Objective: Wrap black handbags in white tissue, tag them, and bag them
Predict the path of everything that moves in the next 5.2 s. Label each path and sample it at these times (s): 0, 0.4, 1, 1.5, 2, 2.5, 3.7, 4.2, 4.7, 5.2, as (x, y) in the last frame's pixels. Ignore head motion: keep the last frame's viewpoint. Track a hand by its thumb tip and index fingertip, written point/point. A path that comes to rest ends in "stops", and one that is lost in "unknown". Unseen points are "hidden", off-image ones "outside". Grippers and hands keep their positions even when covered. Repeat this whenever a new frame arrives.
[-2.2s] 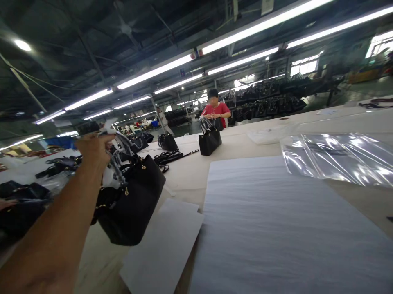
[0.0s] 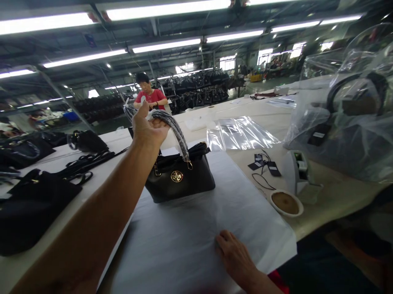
white tissue sheet: (196, 225) (196, 225) (196, 225) (196, 225) (196, 225) (196, 225) (196, 225) (178, 227) (171, 181) (168, 175)
left hand: (147, 101)/(152, 105) (144, 100)/(150, 105) (145, 100)/(152, 104) (149, 96)/(154, 100) (148, 100)/(156, 98) (179, 160)/(169, 146) outside/(205, 276) (153, 248)/(164, 253) (145, 166)/(152, 168) (159, 159)/(163, 161)
right hand: (221, 247)/(215, 246) (221, 248)/(215, 246) (221, 248)/(215, 246) (221, 248)/(215, 246) (222, 248)/(215, 246) (225, 256)/(217, 245) (252, 282)/(238, 274) (235, 225)/(228, 223) (189, 158)/(192, 160) (157, 136)/(161, 115)

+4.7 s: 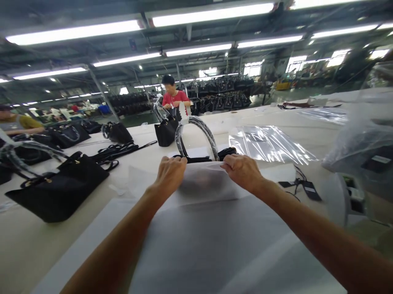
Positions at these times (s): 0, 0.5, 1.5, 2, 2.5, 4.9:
black handbag with gold emblem: (204, 176) (204, 176) (202, 172) (202, 168) (205, 172) hidden
white tissue sheet: (206, 186) (203, 182) (200, 177) (199, 176) (202, 178) (205, 168)
left hand: (179, 165)/(184, 168) (190, 160)/(193, 162) (192, 144)/(194, 145) (206, 159)/(204, 149) (209, 170)/(205, 153) unknown
right hand: (223, 164)/(225, 167) (193, 137)/(200, 116) (199, 148)/(198, 142) (201, 141)/(199, 137) (203, 129)/(205, 130) (217, 160)/(215, 162)

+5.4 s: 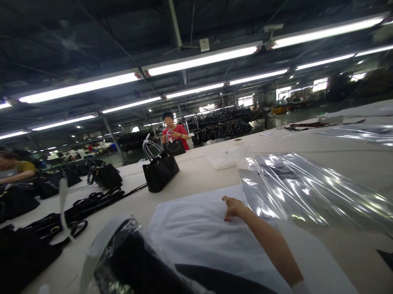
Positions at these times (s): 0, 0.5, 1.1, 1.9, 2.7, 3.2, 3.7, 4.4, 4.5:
white tissue sheet: (206, 237) outside outside hidden outside outside outside hidden hidden
right hand: (228, 221)/(222, 202) (209, 198)/(210, 198) outside outside/(206, 259) outside outside unknown

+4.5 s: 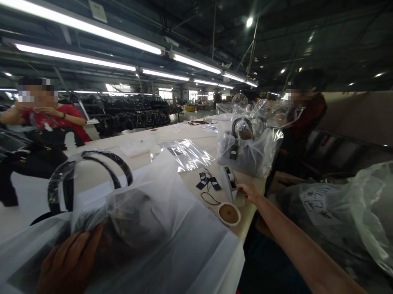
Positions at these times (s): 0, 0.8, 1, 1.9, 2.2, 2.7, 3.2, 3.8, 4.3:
black handbag with gold emblem: hidden (93, 241) (120, 226) (136, 221) (130, 218) stops
white tissue sheet: hidden (110, 231) (133, 219) (145, 213) (144, 209) (139, 210) (138, 209) (139, 210) (137, 212)
right hand: (237, 180)/(237, 182) (245, 207)/(245, 210) (240, 218)/(240, 219) (94, 231)/(96, 245) (99, 227)/(98, 242) (97, 239)/(92, 243) unknown

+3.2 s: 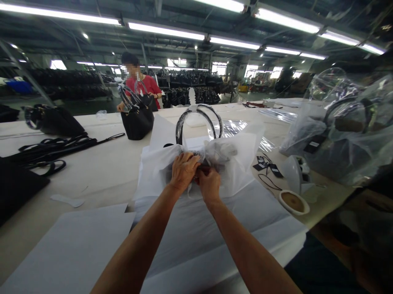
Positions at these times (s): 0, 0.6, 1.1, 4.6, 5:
black handbag with gold emblem: (198, 167) (198, 167) (198, 168) (193, 195) (193, 195)
white tissue sheet: (200, 167) (200, 167) (199, 168) (183, 195) (183, 195)
black hang tag with string: (262, 161) (262, 161) (262, 161) (264, 161) (274, 158)

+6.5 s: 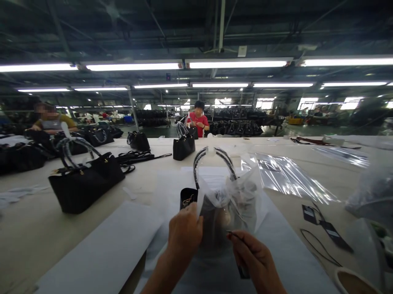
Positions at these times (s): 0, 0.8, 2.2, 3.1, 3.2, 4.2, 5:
black handbag with gold emblem: (216, 219) (215, 218) (212, 217) (214, 215) (212, 214) (219, 209) (217, 214)
white tissue sheet: (224, 216) (216, 227) (210, 226) stops
black hang tag with string: (241, 261) (207, 207) hidden (225, 244) (224, 243) hidden hidden
left hand: (197, 214)/(196, 207) (191, 198)/(197, 197) (192, 193)/(194, 192) (192, 203)/(195, 208) (191, 203)/(195, 208) (195, 199)/(198, 196) (199, 220)/(200, 223)
right hand: (233, 237)/(226, 243) (205, 194)/(202, 195) (205, 198)/(202, 199) (203, 202)/(201, 207) (204, 204)/(201, 207) (200, 199)/(199, 199) (207, 215)/(202, 214)

